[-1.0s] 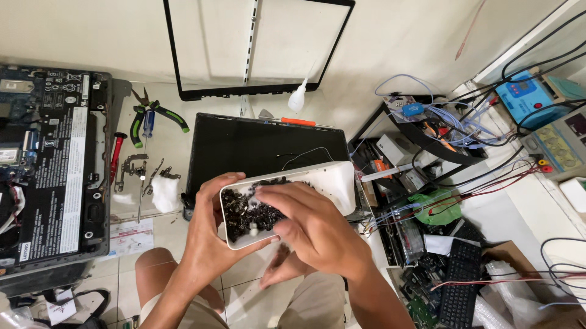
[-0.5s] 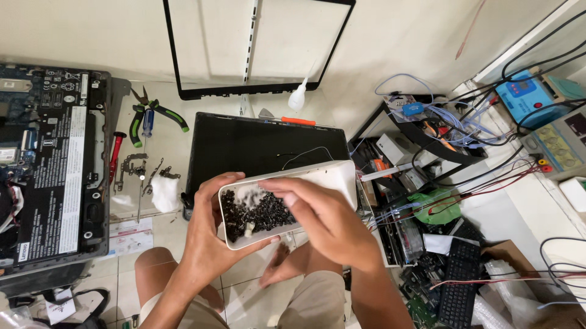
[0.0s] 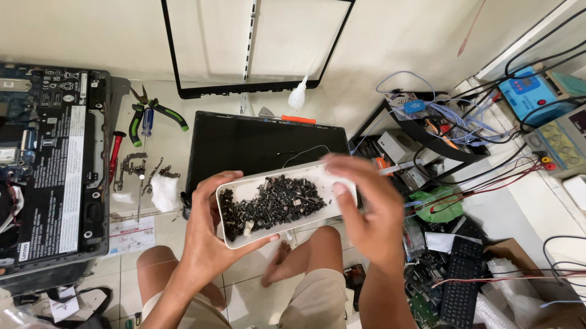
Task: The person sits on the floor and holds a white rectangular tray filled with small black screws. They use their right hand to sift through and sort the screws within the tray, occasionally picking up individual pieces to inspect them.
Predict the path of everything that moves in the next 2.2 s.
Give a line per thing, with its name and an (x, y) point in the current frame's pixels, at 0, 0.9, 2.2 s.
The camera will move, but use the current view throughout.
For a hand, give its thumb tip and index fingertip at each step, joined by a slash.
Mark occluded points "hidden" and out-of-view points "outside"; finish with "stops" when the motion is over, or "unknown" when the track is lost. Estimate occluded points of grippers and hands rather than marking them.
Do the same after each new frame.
white rectangular tray of screws: (285, 202) (245, 233) (191, 250)
left hand: (273, 240)/(231, 179) (253, 304)/(172, 251) (213, 310)/(101, 311)
right hand: (340, 183)/(327, 170) (300, 170)/(282, 171) (253, 186)/(228, 162)

